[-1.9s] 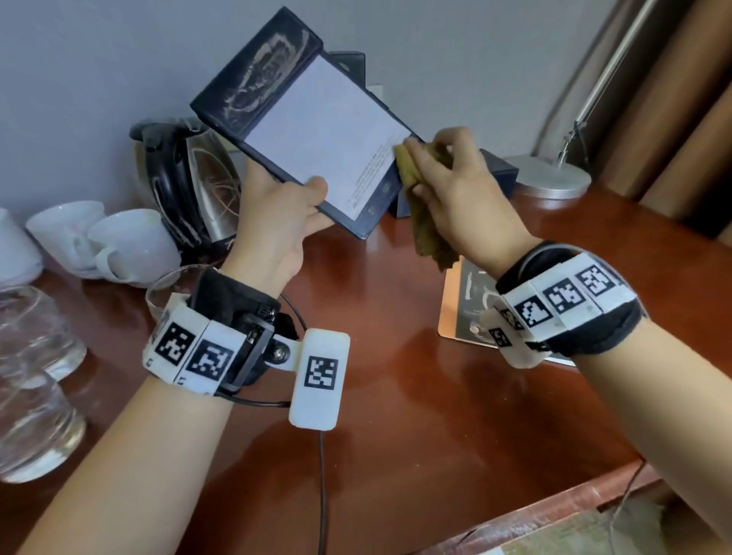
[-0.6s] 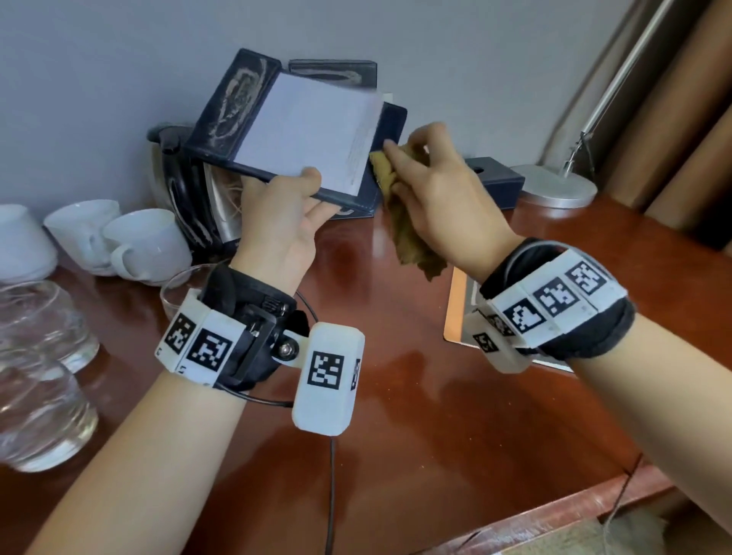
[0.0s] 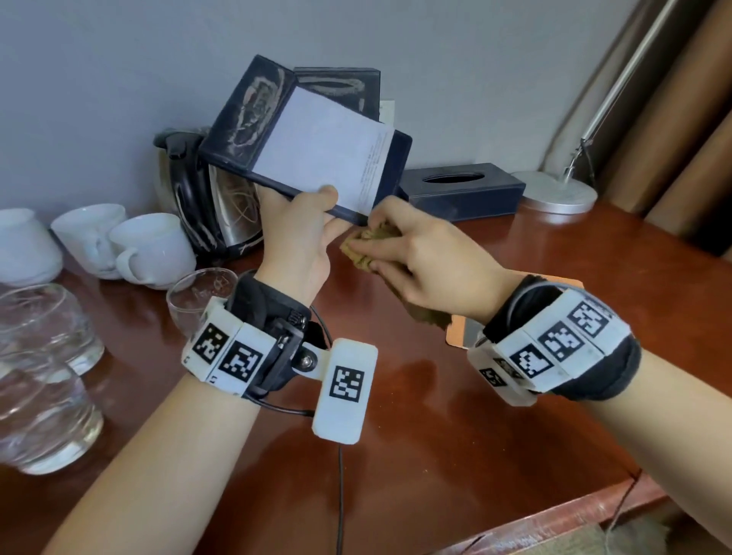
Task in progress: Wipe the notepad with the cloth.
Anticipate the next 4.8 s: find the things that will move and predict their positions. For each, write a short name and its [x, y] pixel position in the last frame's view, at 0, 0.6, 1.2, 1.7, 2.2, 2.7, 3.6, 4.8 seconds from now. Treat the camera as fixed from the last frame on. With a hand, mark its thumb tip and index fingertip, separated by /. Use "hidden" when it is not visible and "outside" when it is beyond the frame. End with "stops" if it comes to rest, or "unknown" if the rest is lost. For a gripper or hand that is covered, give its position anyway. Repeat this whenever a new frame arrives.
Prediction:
notepad in dark holder: [309, 140] [302, 128] [367, 163] [368, 161] [410, 210] [412, 226] [405, 225] [401, 228]
olive green cloth: [383, 261] [448, 210] [455, 171] [448, 170] [484, 170] [489, 196] [448, 165] [426, 162]
left hand: [334, 200]/[306, 158] [322, 189]/[294, 146] [347, 211]/[345, 156] [346, 211]/[345, 156] [374, 247]/[387, 189] [373, 181]/[380, 172] [358, 178]/[381, 165] [356, 179]/[376, 166]
right hand: [371, 253]/[351, 240] [452, 164]/[445, 134] [448, 124]/[437, 91] [441, 119]/[433, 86] [461, 109]/[460, 106] [470, 141]/[466, 142] [458, 167]/[436, 145] [445, 166]/[413, 163]

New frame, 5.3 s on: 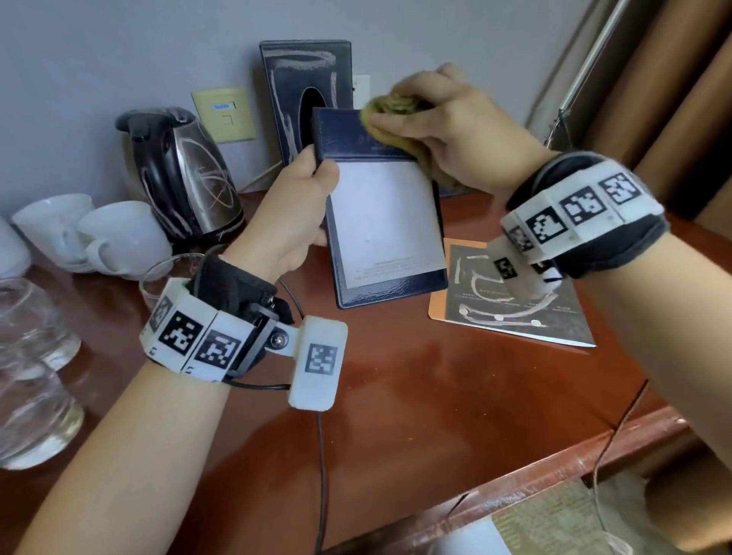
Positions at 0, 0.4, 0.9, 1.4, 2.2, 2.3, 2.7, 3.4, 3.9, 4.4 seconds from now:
notepad in dark holder: [381, 211] [394, 230] [394, 233] [388, 205] [303, 133] [303, 138] [340, 171] [384, 219] [387, 229] [437, 210]
olive green cloth: [396, 126] [355, 132] [448, 201] [464, 200] [392, 241] [433, 229] [440, 221] [445, 190] [481, 270] [525, 267]
left hand: [331, 157]/[354, 147] [347, 173]/[367, 162] [355, 182]/[375, 169] [334, 170]/[351, 154] [257, 157]/[247, 143] [257, 157]/[246, 142] [295, 163]/[294, 143] [332, 174]/[350, 161] [333, 203]/[352, 201] [386, 187]/[404, 185]
right hand: [399, 122]/[369, 116] [355, 145]/[330, 134] [435, 155]/[408, 152] [467, 160]/[442, 139] [395, 229]/[358, 221] [430, 191]/[390, 168] [442, 179]/[442, 196] [442, 147]/[406, 130] [438, 205]/[429, 230] [490, 208]/[482, 228]

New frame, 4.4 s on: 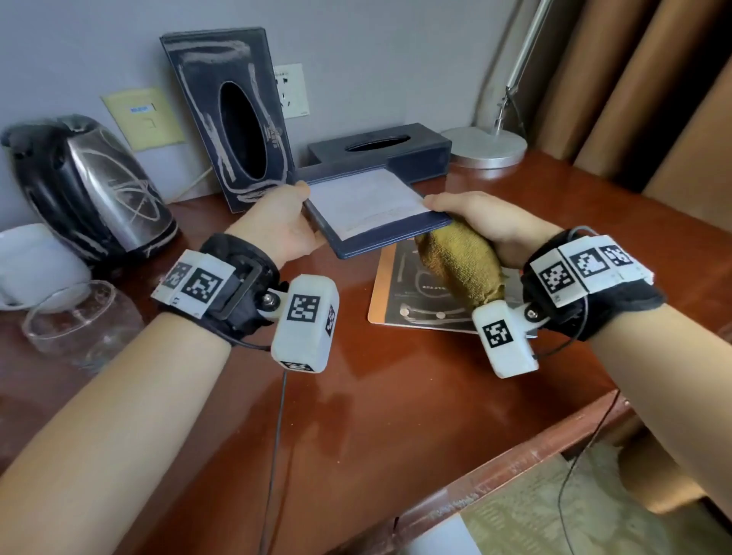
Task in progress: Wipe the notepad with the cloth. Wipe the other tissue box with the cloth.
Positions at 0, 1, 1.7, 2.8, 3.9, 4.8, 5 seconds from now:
notepad in dark holder: [368, 206] [423, 199] [301, 245] [309, 262] [309, 262] [309, 262] hidden
olive green cloth: [460, 261] [501, 216] [385, 260] [360, 177] [313, 182] [397, 162] [416, 222]
dark tissue box with smears: [234, 121] [234, 121] [234, 121] [234, 121] [240, 119] [261, 88] [288, 155]
left hand: [312, 186]/[331, 183] [385, 213]/[388, 210] [256, 265]/[260, 260] [194, 105]/[197, 115] [235, 140]/[195, 128] [273, 136]/[250, 138] [294, 208]/[269, 190]
right hand: [419, 201]/[413, 223] [466, 181]/[469, 191] [336, 244]/[355, 248] [320, 134]/[328, 145] [271, 156]/[282, 155] [327, 113]/[352, 125] [348, 182]/[369, 190]

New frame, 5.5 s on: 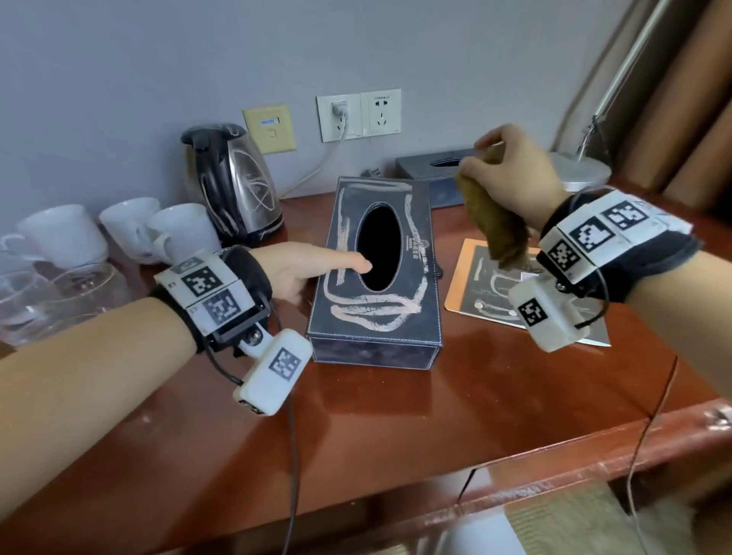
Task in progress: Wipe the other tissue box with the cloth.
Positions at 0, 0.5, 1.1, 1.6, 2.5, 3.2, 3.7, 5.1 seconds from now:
olive green cloth: [492, 215] [423, 241] [410, 194] [411, 162] [390, 177] [416, 113] [421, 104] [373, 161]
dark tissue box with smears: [379, 261] [374, 269] [374, 262] [380, 257] [390, 255] [415, 236] [428, 238] [399, 234]
left hand: [368, 269]/[334, 263] [367, 276]/[332, 273] [363, 273]/[313, 264] [379, 278]/[348, 277] [382, 263]/[344, 272] [409, 247]/[369, 242] [421, 248]/[380, 229] [394, 248]/[353, 242]
right hand: [462, 157]/[476, 144] [402, 230]/[397, 216] [405, 186]/[393, 170] [403, 154]/[396, 140] [417, 182]/[381, 173] [435, 124]/[416, 87] [440, 123]/[426, 75] [400, 185]/[371, 149]

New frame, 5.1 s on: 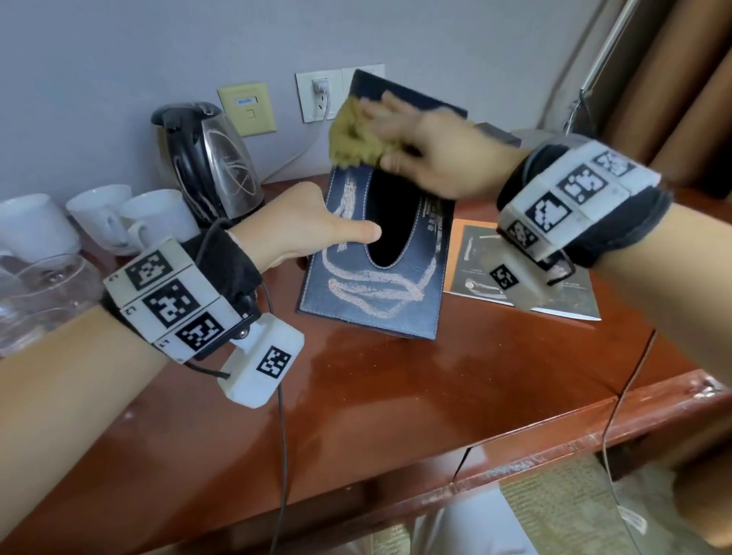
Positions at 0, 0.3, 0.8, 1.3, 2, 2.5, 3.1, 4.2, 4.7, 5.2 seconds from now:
olive green cloth: [357, 135] [403, 107] [394, 223] [361, 144] [357, 224] [378, 157] [375, 161] [383, 101] [358, 113] [365, 145]
dark tissue box with smears: [387, 212] [386, 207] [357, 228] [344, 229] [332, 262] [320, 153] [314, 158] [296, 99] [261, 97] [267, 99]
left hand: [382, 226]/[339, 223] [391, 229]/[342, 233] [351, 226]/[307, 230] [347, 241]/[317, 259] [328, 253]/[308, 271] [349, 189]/[337, 196] [342, 198]/[332, 193] [336, 150]/[316, 149] [322, 142]/[308, 152] [326, 140]/[307, 153]
right hand: [386, 160]/[354, 123] [425, 115]/[397, 93] [401, 241]/[376, 216] [375, 154]/[367, 149] [363, 231]/[345, 215] [400, 177]/[389, 126] [383, 170]/[390, 145] [402, 135]/[390, 68] [378, 145]/[371, 95] [387, 177]/[374, 129]

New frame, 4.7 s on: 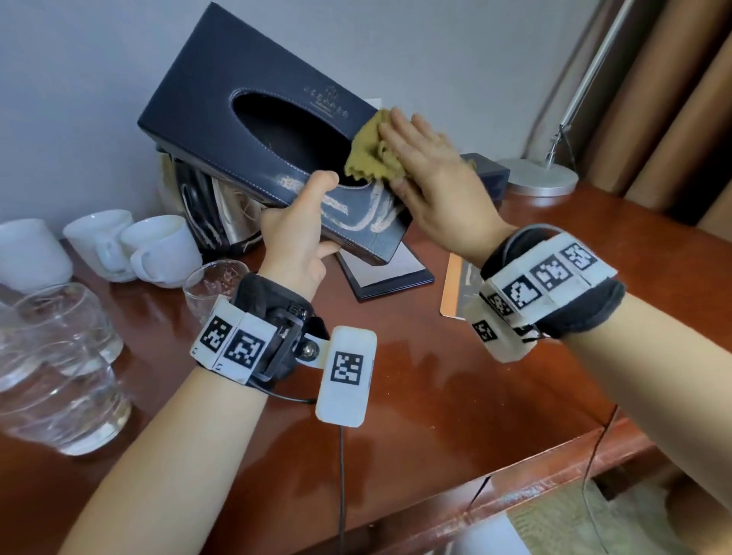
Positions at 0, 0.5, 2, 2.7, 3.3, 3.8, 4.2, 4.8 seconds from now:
olive green cloth: [371, 149] [376, 178] [447, 200] [390, 212] [349, 234] [326, 204] [336, 225] [336, 256]
dark tissue box with smears: [286, 135] [289, 136] [360, 235] [377, 277] stops
left hand: [336, 175]/[320, 183] [340, 173]/[317, 183] [345, 225]/[336, 236] [333, 205]/[311, 211] [330, 198]/[354, 220] [338, 204]/[319, 171] [335, 194]/[345, 185] [340, 263]/[338, 232]
right hand: [390, 179]/[383, 132] [397, 208]/[384, 163] [445, 179]/[433, 185] [385, 207]/[385, 182] [343, 223]/[355, 201] [336, 199]/[341, 186] [348, 223]/[340, 216] [392, 273]/[391, 240]

